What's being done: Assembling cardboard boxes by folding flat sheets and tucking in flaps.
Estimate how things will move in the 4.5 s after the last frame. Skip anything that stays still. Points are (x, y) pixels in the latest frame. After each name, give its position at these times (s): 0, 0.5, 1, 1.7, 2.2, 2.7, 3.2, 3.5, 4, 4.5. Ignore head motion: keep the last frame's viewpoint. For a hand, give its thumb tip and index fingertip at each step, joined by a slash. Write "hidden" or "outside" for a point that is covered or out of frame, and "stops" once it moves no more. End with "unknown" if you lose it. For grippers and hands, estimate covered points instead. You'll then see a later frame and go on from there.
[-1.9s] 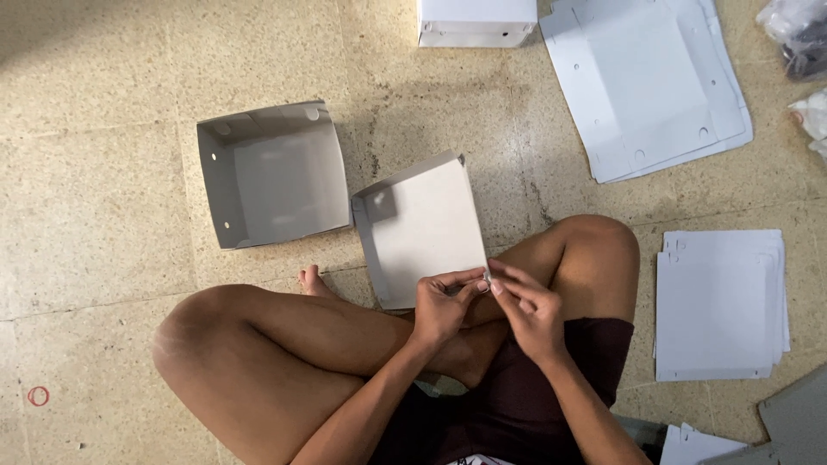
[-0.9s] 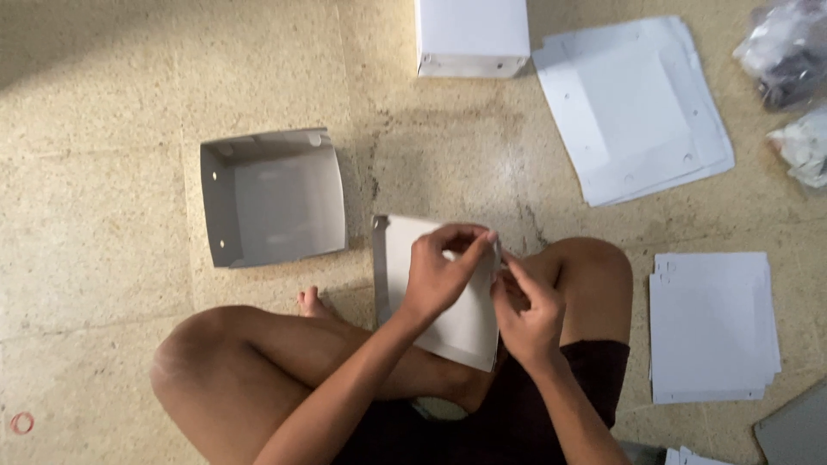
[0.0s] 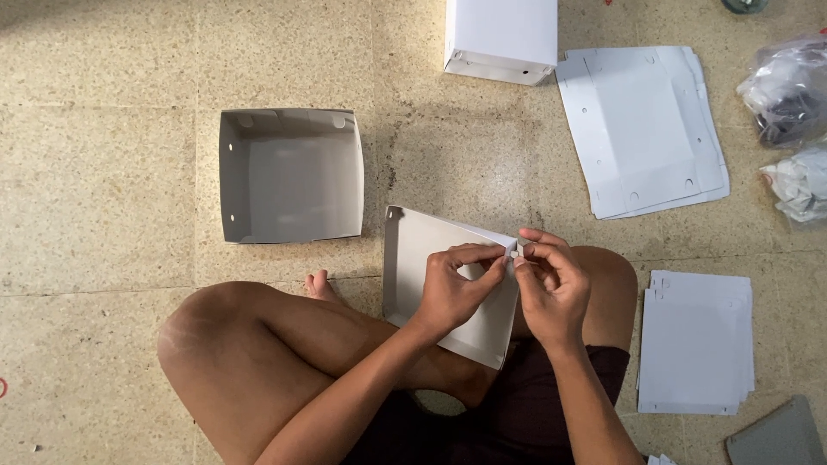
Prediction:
shallow cardboard box lid: (446, 284) (444, 285) (442, 279) (462, 250) (487, 242) (499, 217) (490, 265) (494, 280) (483, 291) (470, 284)
left hand: (504, 263)/(508, 251) (494, 251)/(504, 251) (497, 246)/(493, 239) (530, 293)/(533, 291) (459, 234)/(416, 233) (462, 240)/(434, 211) (407, 192)/(404, 180) (412, 204)/(427, 187) (412, 207)/(436, 198) (357, 174)/(343, 151)
right hand: (519, 260)/(520, 258) (510, 257)/(513, 255) (498, 270)/(499, 245) (532, 302)/(542, 267) (550, 283)/(558, 275) (542, 276)/(545, 261) (570, 324)/(558, 314) (607, 319)/(559, 291) (547, 244)/(527, 233) (544, 242)/(522, 244)

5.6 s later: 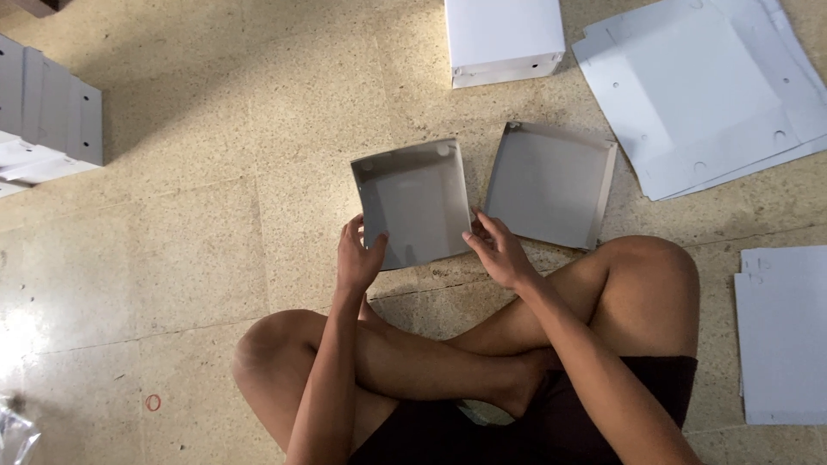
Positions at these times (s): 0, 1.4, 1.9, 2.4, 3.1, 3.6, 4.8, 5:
shallow cardboard box lid: (549, 185) (549, 185) (549, 185) (549, 185) (549, 185) (549, 185) (523, 150) (454, 158)
deep cardboard box base: (413, 204) (391, 182) (423, 202) (404, 175) (417, 201) (415, 167) (445, 231) (442, 237)
left hand: (386, 236)/(364, 218) (359, 238)/(342, 210) (400, 250)/(385, 224) (379, 221)/(337, 218) (401, 256)/(381, 220) (405, 238)/(359, 203) (416, 317)/(443, 277) (407, 282)/(376, 212)
right hand: (466, 234)/(474, 209) (465, 242)/(497, 183) (458, 241)/(473, 237) (481, 233)/(488, 191) (449, 254)/(456, 225) (459, 241)/(486, 189) (549, 159)/(549, 133) (485, 202)/(479, 162)

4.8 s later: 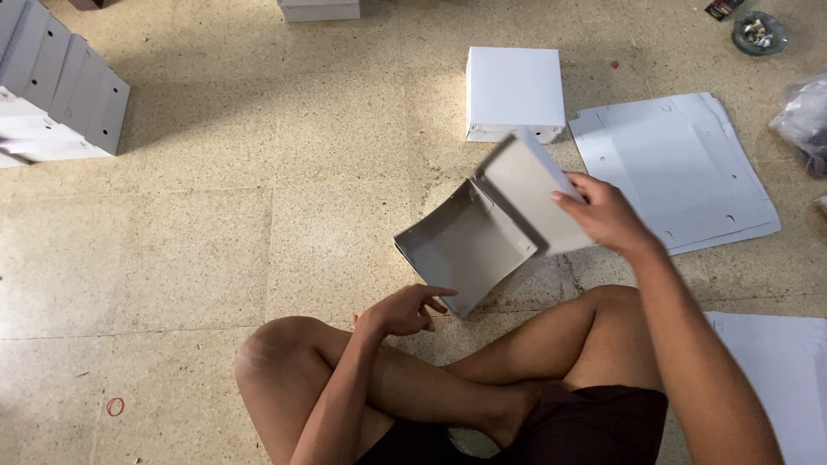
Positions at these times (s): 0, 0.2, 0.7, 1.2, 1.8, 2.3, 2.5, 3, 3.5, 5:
shallow cardboard box lid: (536, 191) (478, 189) (484, 240) (473, 230) (468, 238) (462, 246) (459, 247) (467, 293) (458, 276) (472, 237)
deep cardboard box base: (465, 248) (462, 253) (468, 288) (496, 270) (497, 251) (488, 248) (477, 246) (492, 302) (481, 285) (501, 253)
left hand: (427, 324)/(454, 293) (419, 294)/(401, 228) (433, 284)/(430, 235) (463, 312)/(418, 264) (470, 306)/(474, 281) (458, 315)/(453, 288) (470, 325)/(438, 282) (469, 312)/(445, 269) (442, 327)/(438, 306) (477, 332)/(478, 279)
right hand: (560, 198)/(559, 180) (503, 227)/(501, 194) (479, 301)/(493, 257) (489, 284)/(505, 259) (488, 308)/(494, 283) (477, 305)/(480, 289) (465, 317)/(467, 301) (482, 310)/(500, 271) (487, 334)/(472, 314) (532, 288)/(523, 264)

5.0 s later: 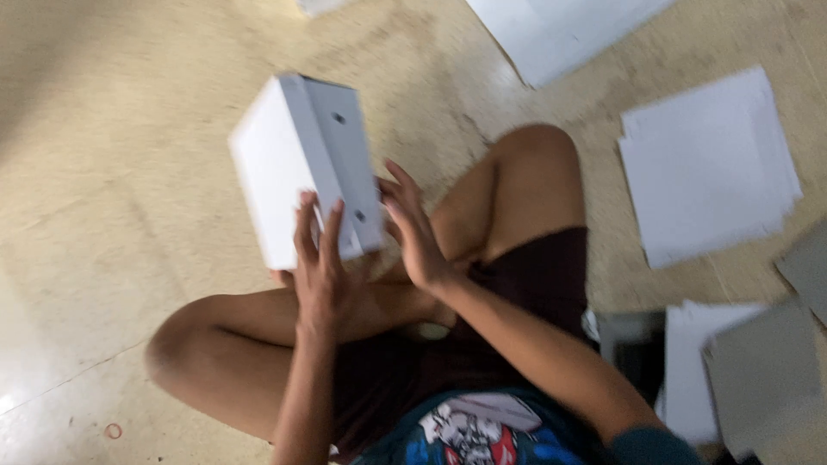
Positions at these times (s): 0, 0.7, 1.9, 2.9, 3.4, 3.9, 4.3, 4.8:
shallow cardboard box lid: (284, 171) (303, 153) (327, 193) (282, 233) (265, 248) (288, 254) (335, 310) (320, 329)
deep cardboard box base: (346, 165) (372, 155) (324, 118) (341, 225) (339, 235) (351, 230) (393, 279) (372, 298)
left hand: (376, 252)/(340, 204) (291, 192)/(257, 159) (251, 161)/(247, 157) (311, 288)/(297, 262) (287, 291)/(276, 270) (287, 334)/(227, 273) (369, 374)/(307, 305) (313, 328)/(287, 287)
right hand: (387, 197)/(388, 161) (359, 184)/(386, 157) (363, 169)/(365, 154) (366, 273)/(350, 243) (348, 276)/(334, 251) (377, 283)/(383, 225) (379, 261)/(393, 207) (349, 300)/(333, 276)

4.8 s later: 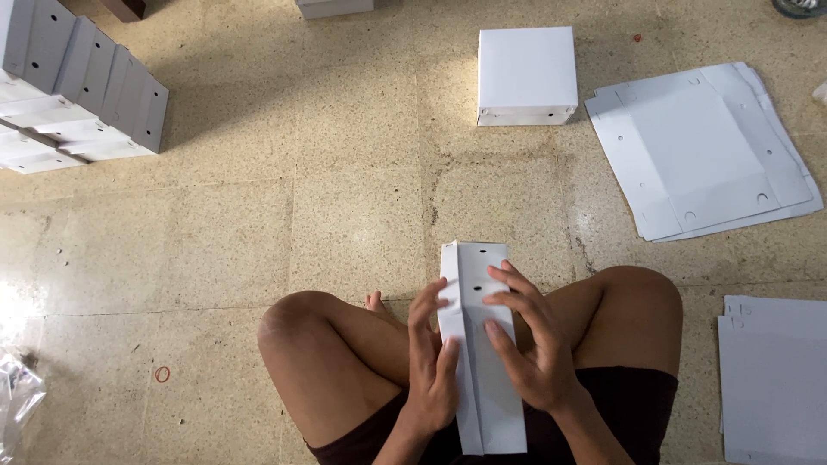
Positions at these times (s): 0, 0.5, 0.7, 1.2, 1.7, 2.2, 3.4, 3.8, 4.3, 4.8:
shallow cardboard box lid: (456, 342) (455, 304) (455, 281) (448, 270) (433, 275) (547, 151) (536, 36) stops
deep cardboard box base: (491, 342) (502, 299) (496, 288) (488, 276) (485, 263) (548, 211) (526, 88) stops
die-cut cardboard sheet with holes: (700, 150) (700, 150) (700, 150) (700, 150) (700, 150) (700, 150) (700, 150) (690, 141) (770, 60) (711, 231)
left hand: (457, 337)/(447, 297) (469, 358)/(428, 285) (467, 344)/(458, 302) (456, 328)/(452, 303) (486, 343)/(454, 294) (412, 251)/(391, 229) (487, 256)/(474, 232) (481, 253)/(472, 230) (480, 250)/(471, 227) (503, 289)/(486, 232)
right hand: (489, 329)/(484, 305) (530, 330)/(567, 266) (512, 337)/(511, 300) (481, 325)/(480, 299) (477, 329)/(504, 271) (628, 182)/(612, 181) (620, 185)/(649, 163) (634, 185)/(635, 181) (826, 105)/outside outside

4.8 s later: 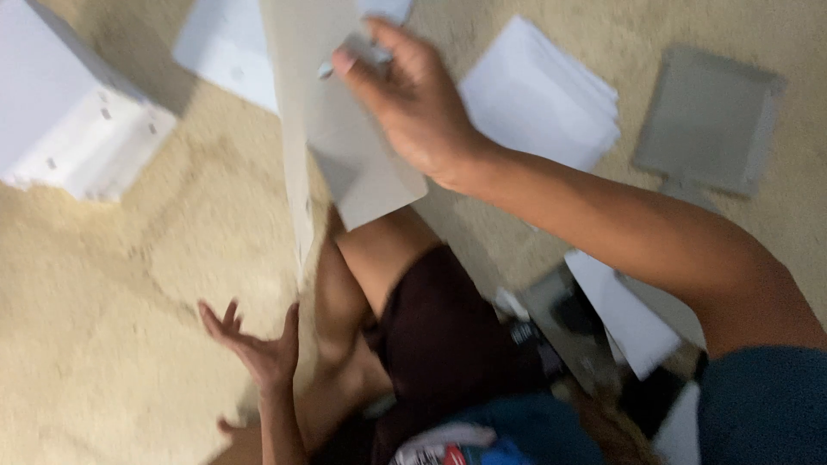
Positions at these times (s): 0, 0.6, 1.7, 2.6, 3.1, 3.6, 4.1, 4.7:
die-cut cardboard sheet with holes: (333, 123) (320, 259) (238, 298) (254, 280) (251, 281) (241, 273) (241, 306) (223, 336)
left hand: (294, 304)/(206, 304) (330, 391)/(286, 358) (232, 408)/(214, 371) (243, 423)/(248, 403) (225, 365)/(220, 360) (279, 362)/(269, 342) (306, 357)/(290, 330) (292, 356)/(252, 330)
right hand: (340, 72)/(329, 50) (370, 257)/(379, 217) (296, 258)/(280, 239) (337, 248)/(315, 240) (302, 273)/(306, 262) (321, 315)/(306, 289) (259, 302)/(263, 233) (254, 349)/(252, 291)

